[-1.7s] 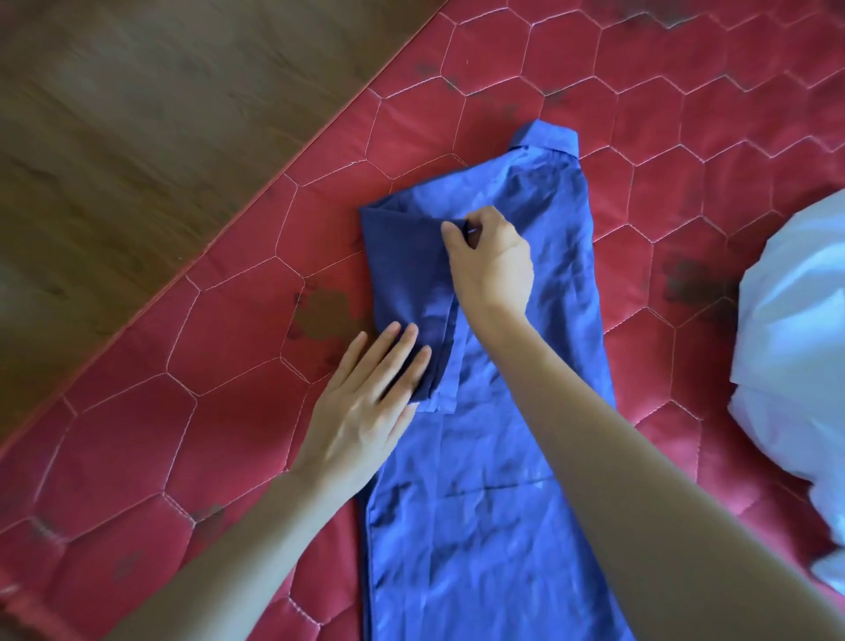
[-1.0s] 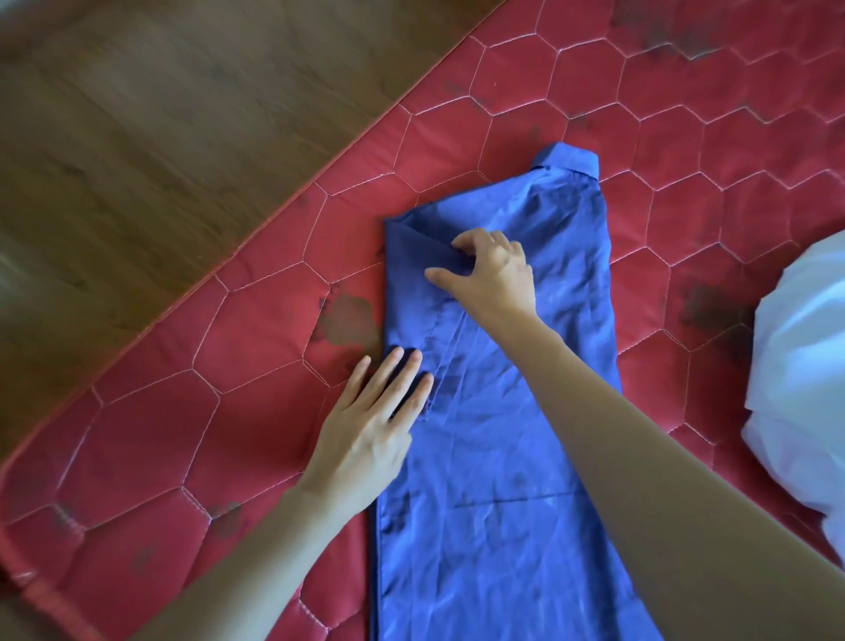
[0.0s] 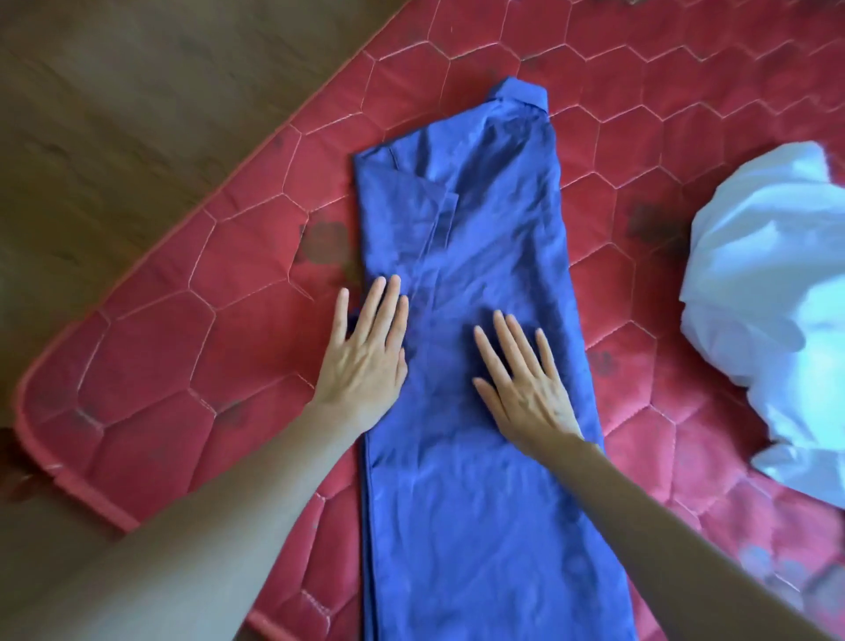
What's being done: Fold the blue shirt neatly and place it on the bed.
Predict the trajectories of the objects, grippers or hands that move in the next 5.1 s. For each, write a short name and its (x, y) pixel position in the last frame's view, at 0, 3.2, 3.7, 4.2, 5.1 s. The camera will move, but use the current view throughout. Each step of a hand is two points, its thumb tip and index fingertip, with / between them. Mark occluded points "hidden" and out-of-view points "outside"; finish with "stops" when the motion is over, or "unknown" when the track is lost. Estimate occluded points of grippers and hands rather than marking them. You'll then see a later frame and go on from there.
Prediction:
blue shirt: (469, 363) hidden outside (498, 419) (462, 336)

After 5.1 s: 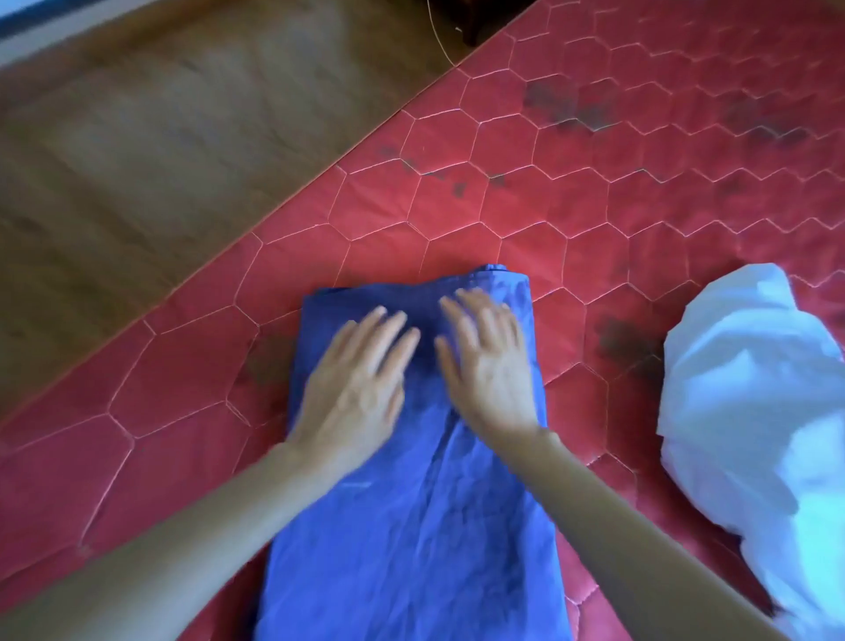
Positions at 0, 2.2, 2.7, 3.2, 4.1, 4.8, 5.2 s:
blue shirt: (416, 482) hidden outside (441, 591) (439, 604) (420, 529) (422, 555)

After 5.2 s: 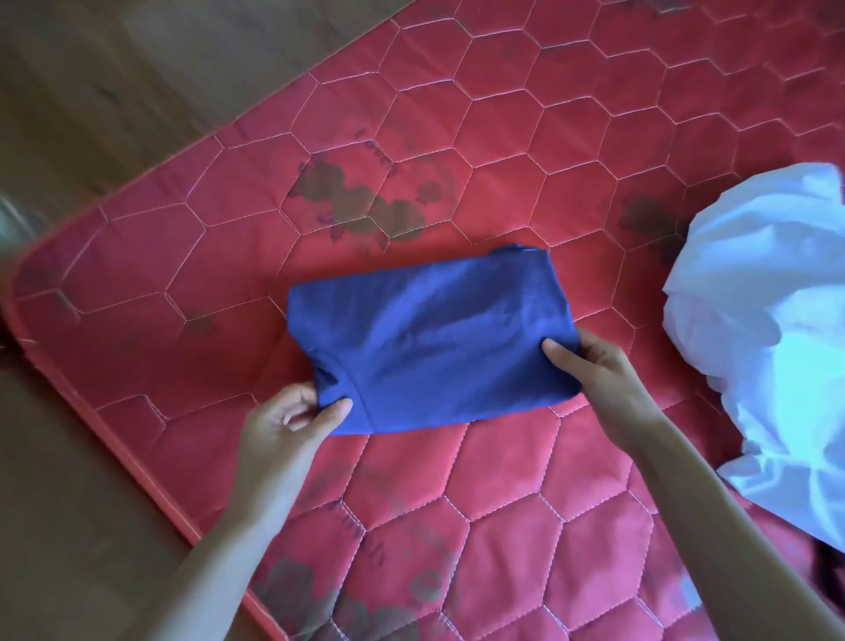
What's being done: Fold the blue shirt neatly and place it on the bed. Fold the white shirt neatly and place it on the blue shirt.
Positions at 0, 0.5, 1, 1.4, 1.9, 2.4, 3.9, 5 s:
blue shirt: (433, 341) (431, 344) (436, 347) (436, 347) (436, 347) (436, 358) (261, 292) (275, 292)
left hand: (346, 406)/(335, 421) (350, 341)/(324, 303) (386, 340)/(373, 297) (409, 332)/(400, 283) (395, 359)/(381, 313) (357, 349)/(325, 368) (192, 209)/(190, 170) (253, 252)/(267, 222)
right hand: (542, 344)/(528, 336) (526, 283)/(538, 256) (502, 311)/(517, 269) (465, 307)/(470, 265) (496, 345)/(519, 300) (516, 341)/(544, 358) (327, 327)/(376, 308) (329, 300)/(361, 288)

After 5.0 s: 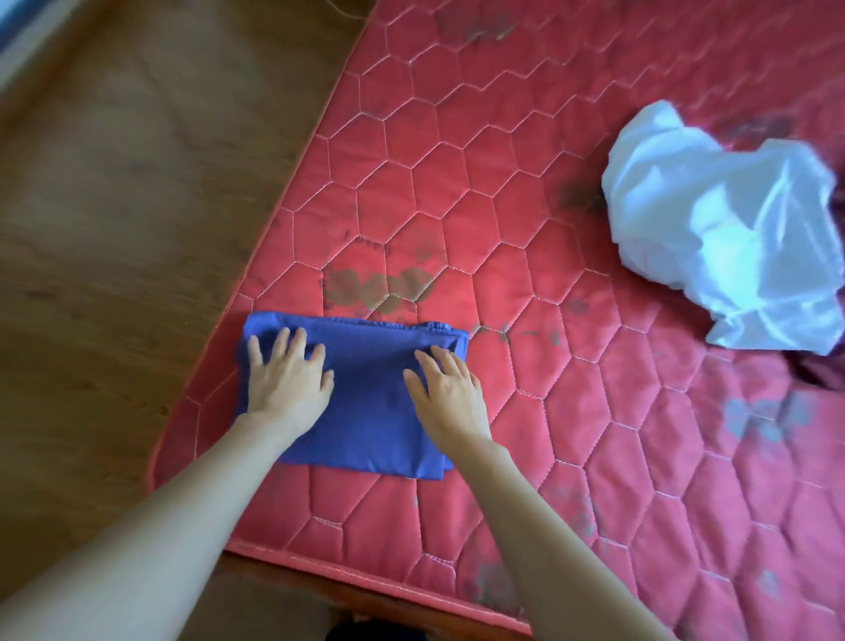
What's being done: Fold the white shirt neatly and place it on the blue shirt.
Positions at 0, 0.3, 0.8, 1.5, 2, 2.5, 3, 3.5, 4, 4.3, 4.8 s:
white shirt: (726, 231) (726, 231) (726, 231) (759, 228) outside hidden hidden hidden hidden hidden hidden
left hand: (328, 367)/(318, 340) (435, 337)/(433, 319) (678, 354)/(691, 307) (687, 261)/(695, 257) unknown
right hand: (411, 372)/(420, 350) (565, 333)/(561, 352) (758, 372)/(782, 343) outside/(840, 312) unknown

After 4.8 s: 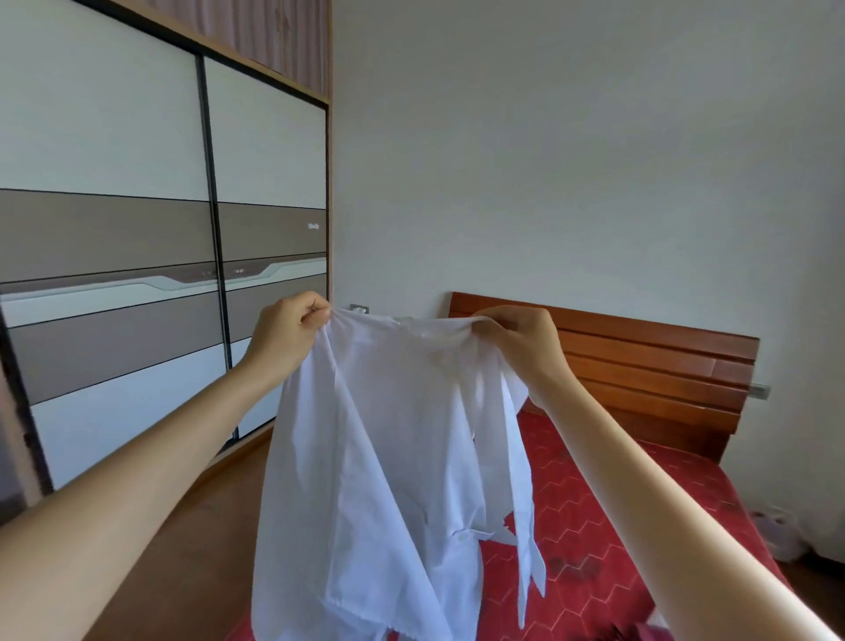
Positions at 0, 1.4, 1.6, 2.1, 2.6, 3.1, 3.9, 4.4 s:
white shirt: (389, 482) (397, 488) (390, 464) (338, 465) (335, 452) (396, 513) (524, 535) (479, 535)
left hand: (324, 312)/(327, 322) (431, 260)/(407, 261) (401, 255)/(382, 262) (371, 262)/(354, 281) (363, 230)/(343, 247) (386, 345)/(376, 294) (522, 358)/(520, 353) (425, 390)/(447, 401)
right hand: (478, 323)/(467, 320) (449, 455)/(466, 451) (524, 405)/(527, 426) (509, 366)/(519, 371) (361, 481)/(376, 465) (428, 350)/(450, 369) (591, 408)/(572, 457) (503, 384)/(508, 386)

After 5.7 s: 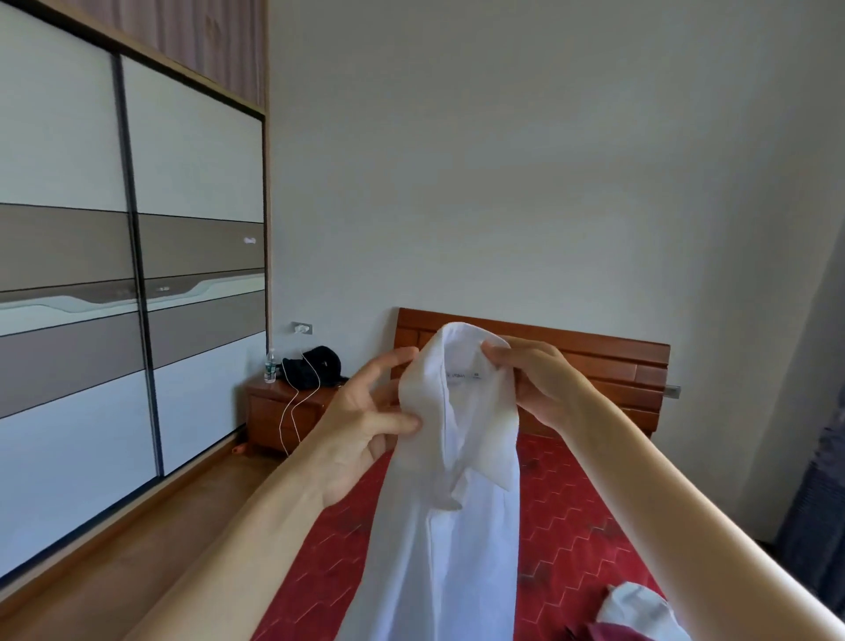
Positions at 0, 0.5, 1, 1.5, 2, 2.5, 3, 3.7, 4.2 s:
white shirt: (446, 529) (444, 529) (436, 596) (447, 586) (454, 584) (457, 550) (445, 542) (427, 544) (400, 594)
left hand: (425, 424)/(423, 355) (398, 358)/(387, 370) (388, 441)/(390, 449) (377, 411)/(395, 423) (414, 430)/(415, 426) (416, 446)/(423, 403) (400, 400)/(394, 367) (433, 348)/(426, 362) (346, 389)/(337, 397)
right hand: (483, 352)/(469, 347) (457, 351)/(445, 341) (494, 432)/(471, 433) (523, 424)/(496, 423) (530, 415)/(500, 408) (528, 369)/(509, 360) (516, 380)/(506, 370) (486, 482)/(467, 420) (450, 418)/(458, 429)

